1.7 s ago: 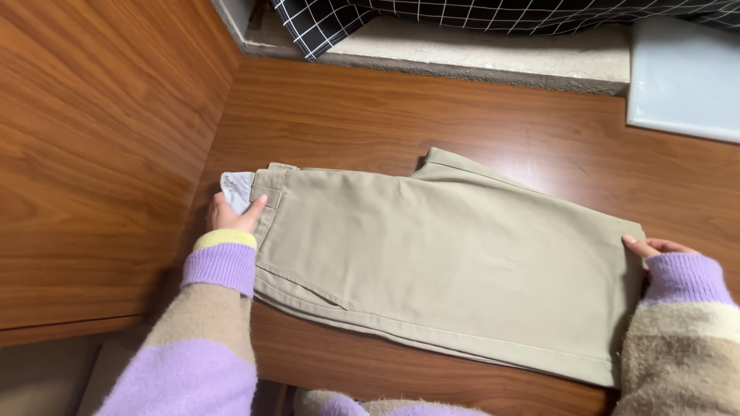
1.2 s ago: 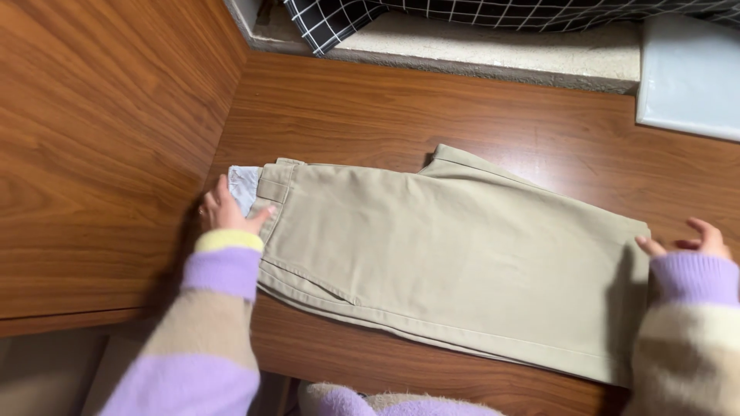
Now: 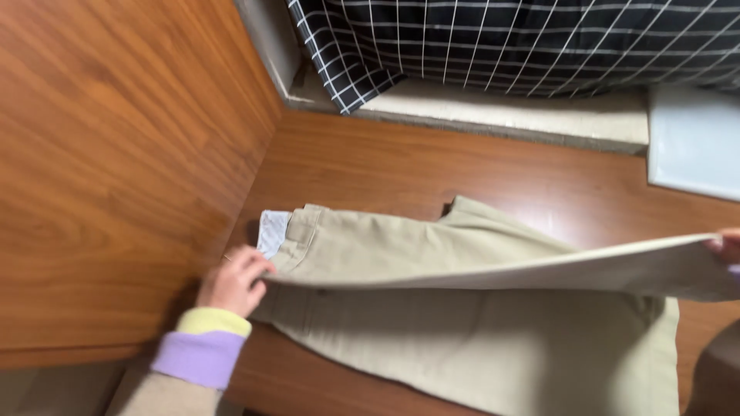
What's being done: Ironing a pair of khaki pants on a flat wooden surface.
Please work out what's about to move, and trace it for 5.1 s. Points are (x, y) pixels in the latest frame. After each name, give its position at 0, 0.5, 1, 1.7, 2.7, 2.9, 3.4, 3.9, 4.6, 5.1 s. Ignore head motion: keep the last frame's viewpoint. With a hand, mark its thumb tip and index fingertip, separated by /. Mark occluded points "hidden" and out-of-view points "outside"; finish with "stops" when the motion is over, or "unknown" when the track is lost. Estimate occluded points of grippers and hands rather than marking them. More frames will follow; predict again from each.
khaki short pants: (462, 289) (452, 206) (442, 243) (459, 273) (442, 366) (439, 321) (421, 319) (421, 333) (421, 340) (444, 367)
left hand: (264, 278)/(268, 270) (307, 121)/(288, 105) (309, 271)/(291, 263) (334, 282)/(311, 267) (239, 378)/(166, 367) (219, 279)/(196, 277) (419, 237)/(421, 214) (437, 241)/(441, 221) (417, 258)/(408, 244) (550, 318)/(569, 286)

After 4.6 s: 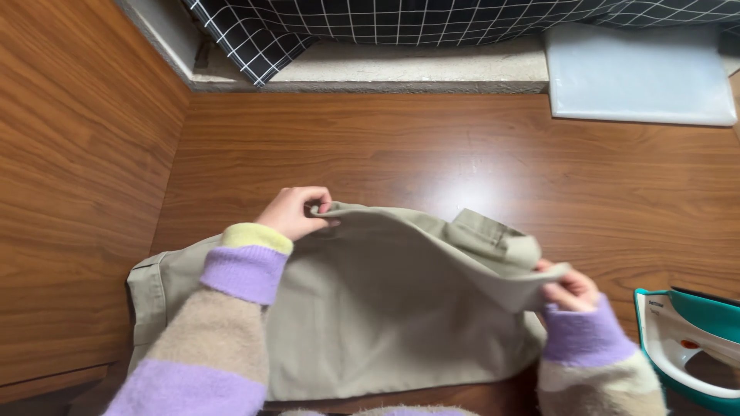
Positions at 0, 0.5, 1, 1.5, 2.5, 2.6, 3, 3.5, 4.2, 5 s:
khaki short pants: (353, 306) (377, 327) (392, 324) (354, 292) (382, 289) (377, 258) (371, 253) (371, 246) (371, 240) (388, 227)
left hand: (331, 227)/(320, 215) (462, 261)/(473, 228) (503, 242)/(513, 239) (371, 222)/(367, 190) (291, 159)/(280, 175) (332, 140)/(323, 142) (282, 292)/(291, 315) (180, 316)/(185, 319) (195, 318)/(187, 313) (383, 239)/(373, 202)
right hand: (533, 288)/(529, 271) (507, 315)/(499, 302) (527, 279)/(538, 272) (551, 250)/(551, 232) (678, 249)/(668, 240) (627, 187)/(629, 169) (579, 282)/(591, 298) (619, 247)/(620, 259) (586, 274)/(601, 284) (360, 141)/(368, 134)

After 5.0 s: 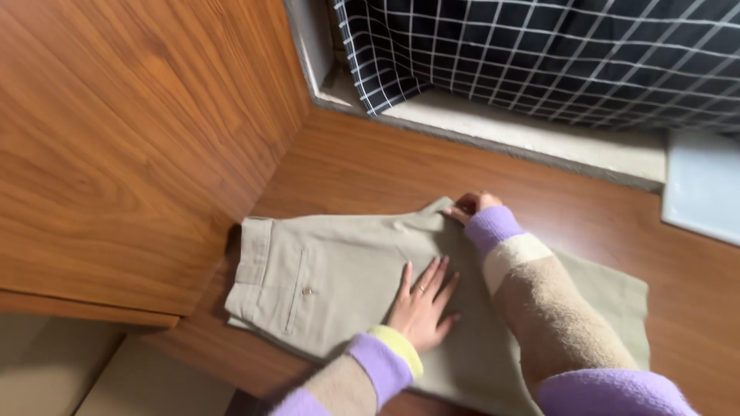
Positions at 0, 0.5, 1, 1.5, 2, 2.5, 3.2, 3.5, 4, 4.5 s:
khaki short pants: (462, 306) (435, 320) stops
teal and white iron: outside outside outside outside outside outside (542, 371) (541, 371) (523, 326) (496, 371)
left hand: (459, 319)/(459, 278) (416, 282)/(417, 246) (368, 283)/(353, 245) (314, 329)/(304, 291) (412, 347)/(405, 308) (437, 346)/(432, 306) (433, 313)/(411, 273) (425, 296)/(415, 264) stops
right hand: (452, 210)/(460, 205) (418, 271)/(430, 234) (575, 310)/(615, 286) outside/(640, 401) outside outside (547, 348)/(578, 349) (555, 362)/(571, 343) (535, 306)/(563, 309) (517, 363)/(521, 332)

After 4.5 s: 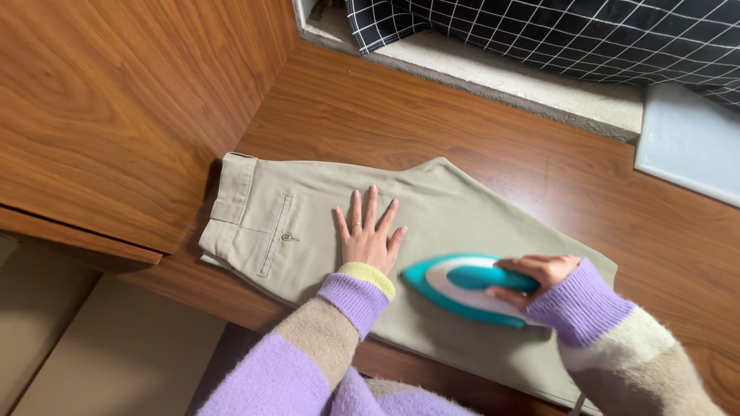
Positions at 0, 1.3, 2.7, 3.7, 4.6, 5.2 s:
teal and white iron: (474, 287) (424, 290) (474, 212) (524, 318) (496, 310) (480, 330)
left hand: (406, 228)/(396, 201) (355, 245)/(350, 221) (434, 227)/(424, 192) (436, 268)/(429, 230) stops
right hand: (491, 289)/(496, 262) (440, 290)/(442, 263) (485, 193)/(508, 194) (553, 324)/(557, 292) (522, 314)/(526, 288) (502, 349)/(504, 316)

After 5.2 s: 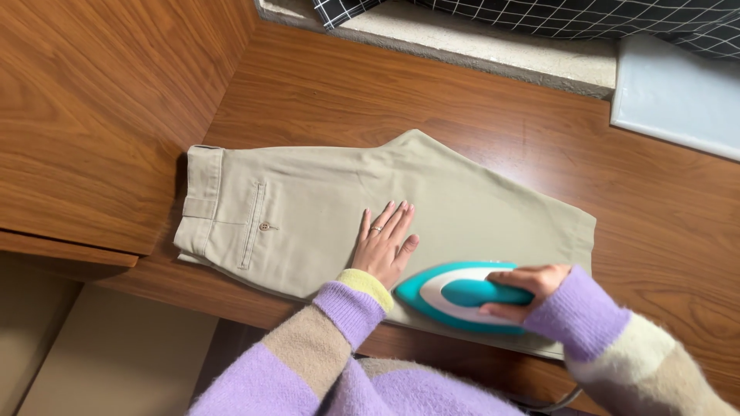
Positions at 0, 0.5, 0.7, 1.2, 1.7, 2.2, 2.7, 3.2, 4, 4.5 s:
teal and white iron: (466, 296) (535, 336) (558, 305) (540, 287) (557, 316) (588, 271) (596, 351) (511, 303) (523, 275) (532, 258)
left hand: (417, 238)/(412, 207) (427, 250)/(419, 214) (429, 256)/(419, 215) (505, 248)/(512, 219) (511, 259)/(520, 226) (511, 263)/(518, 232) (511, 253)/(517, 223) (432, 218)/(429, 190) (424, 214)/(423, 187) (422, 216)/(421, 185)
right hand: (489, 312)/(491, 280) (559, 354)/(572, 317) (576, 301)/(596, 287) (571, 286)/(595, 265) (575, 319)/(614, 294) (605, 264)/(641, 246) (604, 382)/(641, 332) (547, 315)/(529, 274) (541, 280)/(545, 249) (546, 253)/(566, 245)

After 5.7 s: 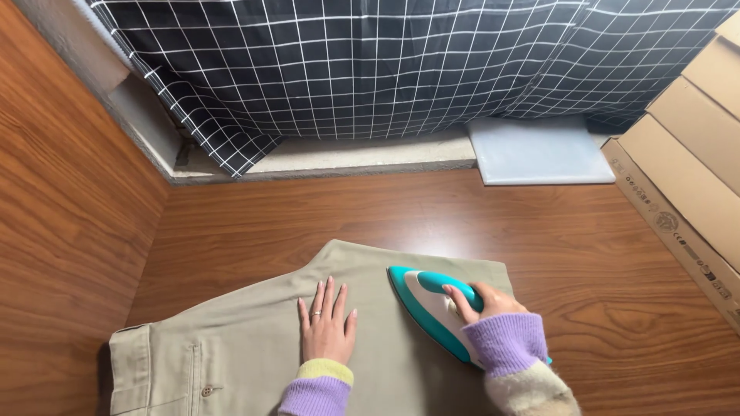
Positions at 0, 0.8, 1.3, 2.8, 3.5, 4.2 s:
teal and white iron: (442, 310) (426, 336) (427, 311) (394, 327) (381, 322) (387, 296)
left hand: (354, 313)/(342, 285) (352, 317)/(342, 291) (349, 320)/(343, 293) (304, 354)/(299, 320) stops
right hand: (446, 292)/(471, 295) (435, 320)/(457, 319) (436, 289)/(463, 307) (404, 308)/(428, 306) (390, 299)/(419, 300) (391, 271)/(424, 288)

